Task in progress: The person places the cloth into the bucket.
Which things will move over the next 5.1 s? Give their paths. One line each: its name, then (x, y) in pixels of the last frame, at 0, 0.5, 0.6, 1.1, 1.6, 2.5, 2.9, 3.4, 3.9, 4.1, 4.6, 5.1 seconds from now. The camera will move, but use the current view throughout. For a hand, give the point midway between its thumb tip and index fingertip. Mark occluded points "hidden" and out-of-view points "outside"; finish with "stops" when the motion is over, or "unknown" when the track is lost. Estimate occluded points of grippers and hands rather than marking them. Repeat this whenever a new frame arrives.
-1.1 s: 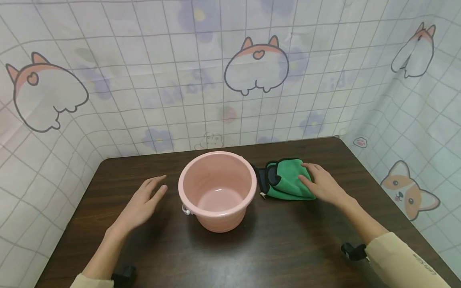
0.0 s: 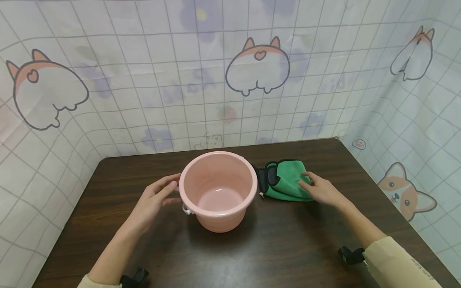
green and black cloth: (287, 181) (287, 181) (287, 181) (286, 179) (285, 169) (286, 152) (282, 145) (276, 136) (269, 128) (264, 124) (256, 121) (248, 125)
right hand: (296, 177) (294, 182) (295, 182) (296, 176) (293, 163) (295, 146) (292, 140) (287, 131) (281, 123) (278, 119) (271, 115) (265, 118)

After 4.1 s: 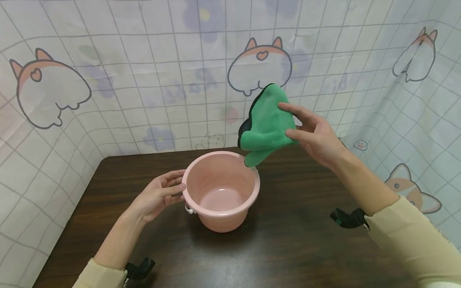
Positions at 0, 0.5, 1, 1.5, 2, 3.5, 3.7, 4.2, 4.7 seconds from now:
green and black cloth: (267, 125) (258, 122) (251, 125) (244, 134) (235, 144) (231, 169) (231, 170) (230, 177) (228, 184)
right hand: (280, 120) (274, 116) (267, 119) (259, 127) (250, 136) (241, 159) (240, 160) (237, 169) (234, 175)

